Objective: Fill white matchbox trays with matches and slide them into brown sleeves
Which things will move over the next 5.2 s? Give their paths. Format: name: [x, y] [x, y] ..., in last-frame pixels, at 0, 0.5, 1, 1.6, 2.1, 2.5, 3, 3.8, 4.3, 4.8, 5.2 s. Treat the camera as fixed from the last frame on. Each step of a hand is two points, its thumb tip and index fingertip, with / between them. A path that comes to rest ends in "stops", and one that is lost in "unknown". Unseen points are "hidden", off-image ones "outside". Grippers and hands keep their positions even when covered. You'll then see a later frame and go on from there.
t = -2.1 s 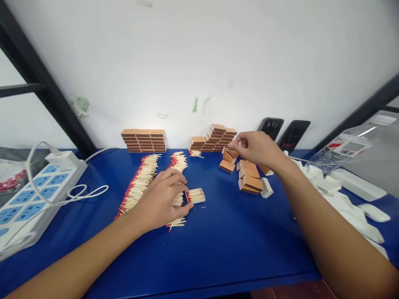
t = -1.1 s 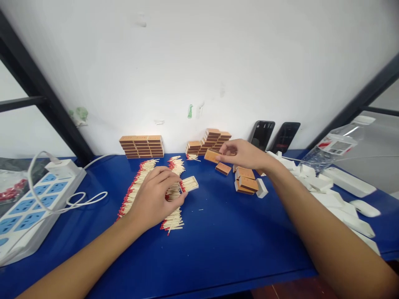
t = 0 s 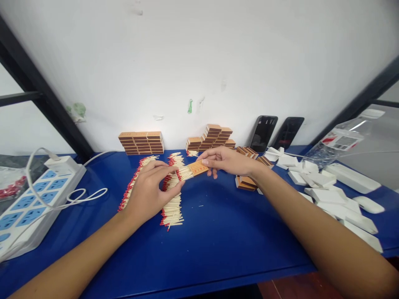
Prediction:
brown matchbox sleeve: [198, 168] [198, 167] [197, 168] [189, 182] [189, 176] [248, 143] [247, 157] hidden hidden hidden hidden
bunch of three brown matchboxes: hidden hidden hidden hidden hidden hidden hidden [243, 161] [242, 161] [207, 163] [182, 192]
left hand: [181, 181]/[179, 170] [182, 183]/[192, 173] [182, 182]/[188, 166] [191, 199]/[186, 170] [184, 185]/[184, 171] [186, 186]/[186, 172] [186, 188]/[187, 177] [187, 189]/[189, 178] [185, 188]/[189, 179] [191, 187]/[187, 168] [190, 187]/[189, 170]
right hand: [200, 163]/[197, 164] [200, 162]/[197, 163] [198, 163]/[195, 165] [187, 172]/[184, 185] [191, 189]/[184, 172] [243, 151]/[246, 143] [249, 166]/[249, 159] [245, 169]/[248, 165] [242, 169]/[249, 165] [204, 179]/[200, 162] [179, 214]/[167, 182]

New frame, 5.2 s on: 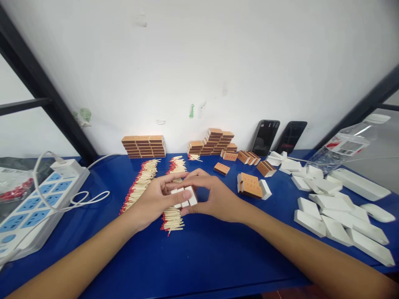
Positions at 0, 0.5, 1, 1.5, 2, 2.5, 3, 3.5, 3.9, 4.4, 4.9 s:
bunch of three brown matchboxes: [184, 196] [185, 195] [185, 199] [186, 197] [184, 194] [176, 181] [175, 145] [170, 151] [170, 151] [169, 151] [166, 151]
left hand: [192, 192]/[191, 174] [187, 189]/[191, 176] [190, 196]/[192, 178] [191, 192]/[191, 177] [190, 189]/[191, 176] [177, 174]/[186, 171] [160, 158]/[191, 178] [183, 181]/[205, 204] [184, 184]/[205, 204] [184, 185]/[204, 203] [186, 189]/[205, 203]
right hand: [180, 218]/[169, 186] [181, 211]/[177, 187] [181, 210]/[174, 190] [182, 207]/[176, 188] [179, 216]/[177, 177] [176, 195]/[174, 176] [176, 151]/[179, 147] [172, 157]/[172, 148] [170, 155]/[175, 145] [170, 157]/[175, 147] [194, 142]/[201, 143]

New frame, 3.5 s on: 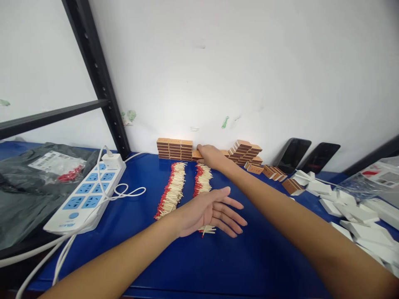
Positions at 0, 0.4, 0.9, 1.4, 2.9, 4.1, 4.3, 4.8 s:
small stack of brown matchboxes: [278, 195] [278, 195] [278, 195] [278, 195] [278, 195] [273, 198] [272, 199] [211, 150]
left hand: [230, 187]/[245, 211] [231, 190]/[244, 211] [232, 191]/[243, 210] [236, 195]/[244, 211] stops
right hand: [198, 161]/[199, 152] [198, 158]/[203, 150] [196, 160]/[202, 152] [229, 151]/[235, 152] [236, 167]/[236, 165] [275, 209]/[274, 203] [271, 209]/[268, 203] [209, 156]/[215, 153]

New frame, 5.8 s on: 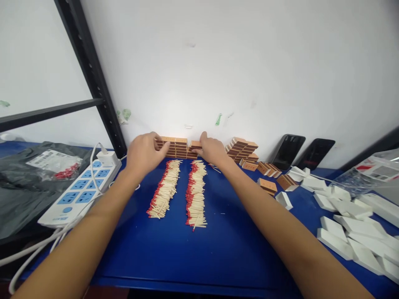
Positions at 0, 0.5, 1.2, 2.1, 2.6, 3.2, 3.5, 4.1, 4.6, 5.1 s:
pair of brown matchboxes: [267, 187] [267, 187] [267, 187] [267, 187] [267, 187] [258, 180] [220, 155] [205, 150] [203, 153] [202, 153]
left hand: [167, 145]/[162, 144] [169, 147]/[150, 150] [169, 149]/[152, 150] [169, 142]/[150, 147] [174, 148]/[160, 152] [180, 154]/[166, 159] [176, 155]/[166, 160] stops
right hand: [194, 151]/[202, 140] [194, 150]/[199, 140] [193, 151]/[196, 142] [203, 140]/[208, 139] [257, 171]/[260, 169] [254, 191]/[260, 187] [217, 161]/[220, 156] [204, 154]/[206, 150] [203, 156]/[202, 150] [201, 158]/[201, 150]

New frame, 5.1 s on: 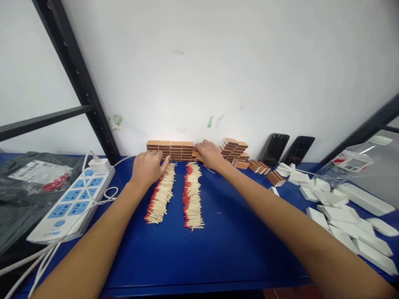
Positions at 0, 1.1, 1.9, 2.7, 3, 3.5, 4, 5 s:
white matchbox tray: [274, 192] [274, 192] [274, 192] [249, 182] [248, 178] [226, 194] [222, 195] [222, 195]
left hand: [168, 157]/[160, 162] [167, 157]/[160, 162] [168, 157]/[160, 162] [174, 159]/[165, 164] [175, 160]/[166, 165] [205, 181]/[196, 178] [210, 191]/[199, 190] [208, 190]/[197, 190]
right hand: [195, 160]/[195, 151] [200, 154]/[199, 152] [228, 148]/[227, 149] [250, 178]/[250, 177] [247, 174]/[249, 178] [218, 186]/[219, 186] [206, 169]/[208, 165] [207, 170]/[210, 169]

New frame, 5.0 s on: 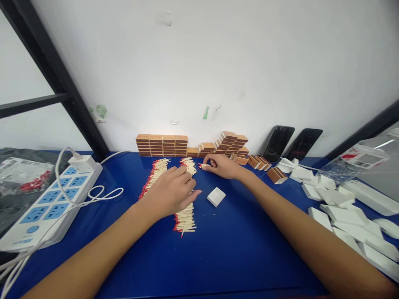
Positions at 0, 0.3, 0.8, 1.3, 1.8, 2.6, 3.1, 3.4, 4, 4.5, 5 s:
white matchbox tray: [216, 197] [216, 197] [216, 200] [212, 202] [212, 202] [209, 196] [208, 194] [208, 195] [210, 199] stops
small bunch of matches: [204, 166] [209, 172] stops
pinch of red-tipped matches: hidden hidden hidden hidden [214, 180] [215, 182] [209, 195] [210, 199] [212, 202] stops
left hand: [201, 191]/[189, 190] [206, 197]/[199, 190] [218, 220]/[213, 209] [210, 208]/[210, 197] [209, 208]/[205, 197] [206, 201]/[201, 192] [206, 201]/[200, 192] [206, 201]/[201, 194] [206, 204]/[203, 195] stops
right hand: [203, 167]/[205, 166] [212, 177]/[213, 173] [214, 180]/[215, 182] [220, 178]/[220, 178] [219, 179]/[220, 181] [218, 180]/[219, 182] [215, 192]/[216, 194] [213, 196]/[215, 196] [212, 193]/[216, 198] [216, 179]/[213, 177] [216, 180]/[213, 178]

